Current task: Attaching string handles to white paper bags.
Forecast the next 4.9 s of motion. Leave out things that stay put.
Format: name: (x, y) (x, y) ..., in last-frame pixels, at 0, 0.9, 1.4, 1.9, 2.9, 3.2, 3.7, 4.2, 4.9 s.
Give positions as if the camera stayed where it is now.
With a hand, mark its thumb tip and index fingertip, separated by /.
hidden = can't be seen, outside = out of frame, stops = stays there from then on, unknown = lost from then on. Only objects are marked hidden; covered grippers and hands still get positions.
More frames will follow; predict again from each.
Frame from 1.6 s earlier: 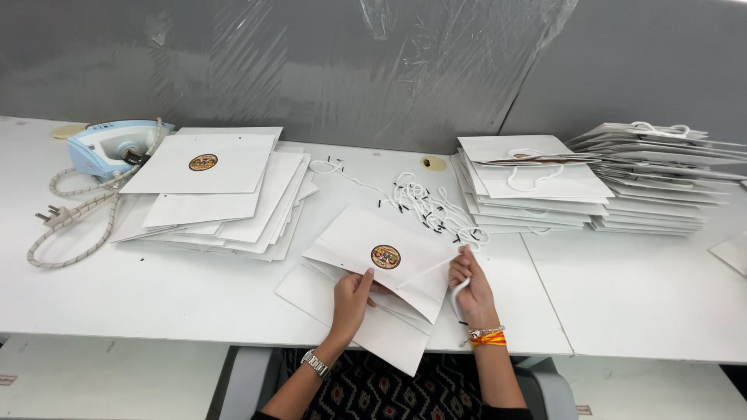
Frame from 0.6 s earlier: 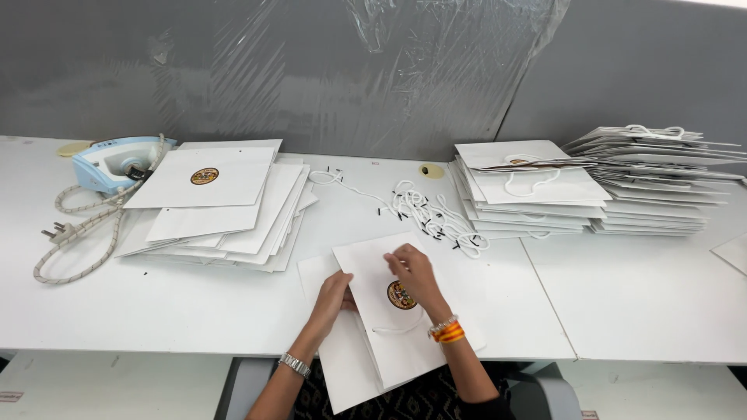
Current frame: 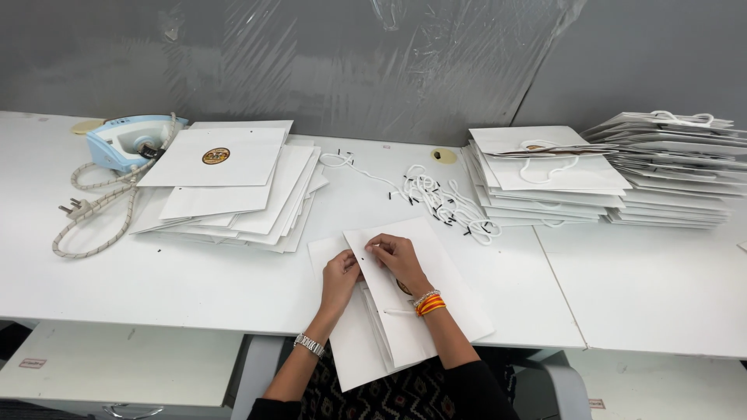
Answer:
white string handle with black tips: (406, 297) (405, 299) (404, 299) (405, 298) (412, 261) (402, 269) stops
right hand: (369, 247)/(368, 253) (371, 252)/(365, 248) (370, 255)/(365, 251) (365, 259)/(361, 252) (398, 235)/(398, 235) (465, 218)/(469, 219) (485, 219)/(486, 219) (480, 221)/(480, 223) (517, 219)/(516, 216)

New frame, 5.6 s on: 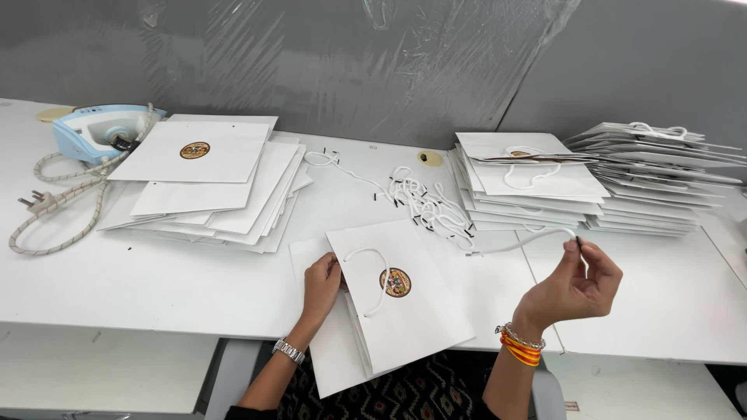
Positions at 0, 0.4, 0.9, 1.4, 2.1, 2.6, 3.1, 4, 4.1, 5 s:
white paper bag with round logo: (383, 301) (384, 300) (383, 301) (388, 303) (388, 302) (365, 289) (360, 275) stops
white string handle with black tips: (519, 244) (562, 266) (516, 292) (429, 318) (419, 319) (419, 332) (371, 346) (369, 336) (368, 337) (389, 319)
left hand: (339, 261)/(349, 260) (338, 261)/(349, 260) (345, 263)/(343, 251) (353, 266)/(351, 253) (338, 258)/(336, 236) (366, 272)/(365, 256) (357, 293)/(368, 262) (363, 295)/(367, 267) (362, 294)/(366, 265) (357, 288)/(371, 265)
right hand: (575, 240)/(583, 247) (616, 261)/(626, 263) (525, 237)/(530, 229) (354, 285)/(380, 300) (347, 287)/(368, 298) (378, 264)/(377, 288) (376, 279)/(359, 279) (375, 270)/(362, 276) (375, 270)/(362, 277) (411, 262)/(407, 270)

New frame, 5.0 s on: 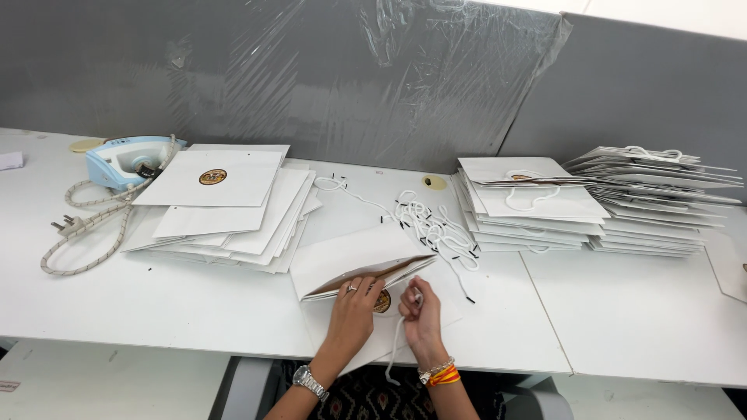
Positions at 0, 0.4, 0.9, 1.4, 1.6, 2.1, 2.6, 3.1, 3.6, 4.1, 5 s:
white paper bag with round logo: (369, 286) (365, 305) (369, 305) (368, 308) (369, 306) (375, 305) (375, 306) (378, 306) (375, 306) (376, 308) (384, 309)
white string handle with black tips: (397, 335) (431, 345) (426, 358) (424, 352) (426, 354) (426, 356) (430, 356) (427, 353) (455, 299) (468, 297) (369, 271)
left hand: (365, 304)/(379, 280) (365, 295)/(355, 299) (370, 313)/(366, 297) (381, 305)/(383, 308) (380, 305)/(380, 295) (373, 317)/(376, 308) (372, 317)/(374, 311) (374, 321)/(371, 323) (370, 297)/(362, 272) (349, 284)/(334, 256) (351, 273)/(349, 262)
right hand: (418, 278)/(414, 285) (460, 272)/(445, 274) (381, 296)/(384, 299) (398, 292)/(385, 287) (389, 293)/(383, 293) (379, 306)/(377, 305) (382, 312)/(378, 309) (388, 307)/(384, 305) (449, 289)/(448, 282) (544, 287)/(542, 282) (369, 257)/(365, 249)

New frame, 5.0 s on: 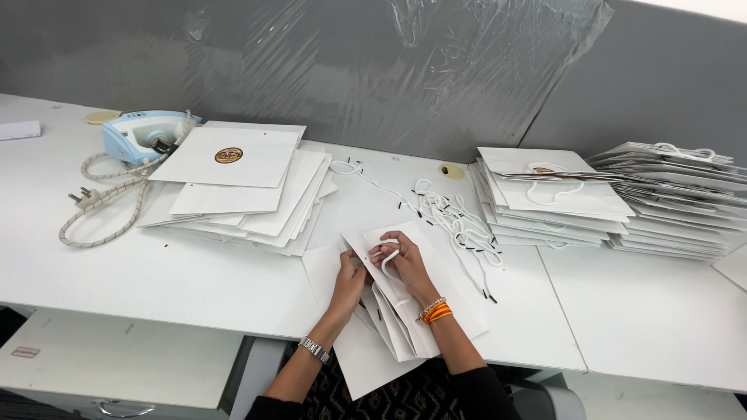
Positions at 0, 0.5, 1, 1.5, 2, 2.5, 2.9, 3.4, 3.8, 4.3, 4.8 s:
white paper bag with round logo: (394, 301) (396, 301) (395, 301) (396, 303) (390, 305) (391, 302) (384, 303) (384, 302) (384, 292) (467, 188) (559, 186)
white string handle with black tips: (385, 264) (385, 269) (404, 258) (416, 253) (428, 250) (460, 247) (462, 245) (590, 215) stops
left hand: (362, 264)/(360, 253) (361, 263)/(366, 260) (362, 263)/(366, 279) (368, 261)/(372, 276) (369, 267)/(374, 274) (374, 269)/(379, 273) (378, 271)/(365, 245) (380, 282)/(376, 261) (344, 255)/(313, 237) (371, 257)/(389, 260) (351, 258)/(366, 263)
right hand: (382, 248)/(377, 240) (370, 257)/(367, 254) (383, 246)/(378, 248) (404, 236)/(396, 233) (418, 235)/(409, 227) (460, 234)/(449, 225) (460, 239)/(449, 230) (410, 300)/(420, 289) (419, 290)/(415, 282) (495, 221)/(495, 215) (528, 178)/(543, 179)

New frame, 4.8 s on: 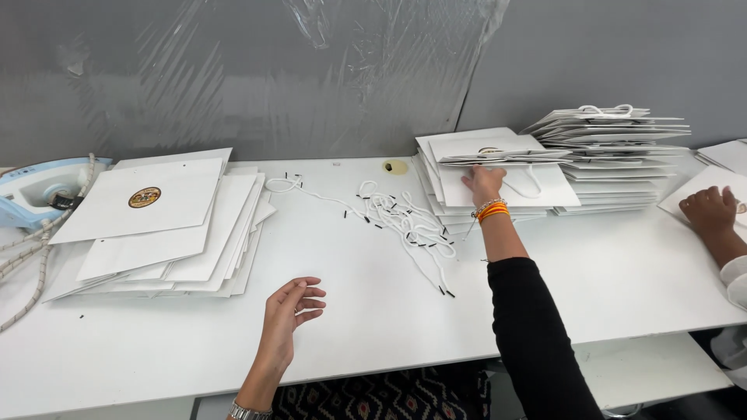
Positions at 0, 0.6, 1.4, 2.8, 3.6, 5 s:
white paper bag with round logo: (145, 197) (145, 197) (155, 199) (352, 306) (348, 304) (374, 301)
white string handle with black tips: hidden hidden hidden (452, 255) (460, 238) (416, 271)
left hand: (303, 283)/(320, 284) (300, 286)/(317, 287) (215, 228)/(190, 229) (290, 367)/(289, 359) (394, 292)/(376, 263) (326, 306)/(330, 307)
right hand: (475, 164)/(489, 163) (479, 159)/(500, 166) (406, 232)/(399, 233) (452, 239)/(457, 237) (466, 201)/(454, 183) (389, 311)/(384, 303)

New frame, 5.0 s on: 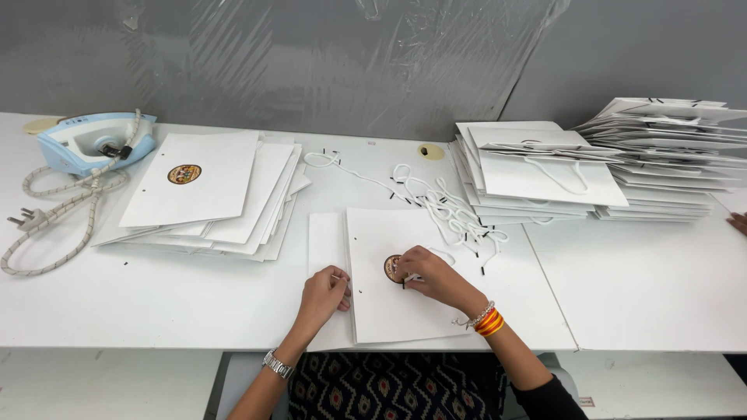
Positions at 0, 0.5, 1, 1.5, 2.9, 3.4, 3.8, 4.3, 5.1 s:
white string handle with black tips: (437, 253) (424, 250) (418, 253) (416, 249) (416, 252) (414, 254) (452, 263) (444, 275) (450, 263)
left hand: (344, 279)/(347, 281) (359, 280)/(368, 273) (357, 279)/(364, 275) (359, 281)/(363, 279) (356, 284)/(350, 294) (362, 279)/(359, 279) (360, 281)/(359, 281) (358, 283)/(356, 274) (359, 284)/(357, 274)
right hand: (406, 290)/(401, 282) (377, 275)/(377, 273) (370, 278)/(369, 273) (370, 276)/(369, 274) (367, 284)/(364, 280) (383, 268)/(390, 275) (464, 246)/(475, 272) (542, 257)/(525, 268) (525, 252)/(524, 246)

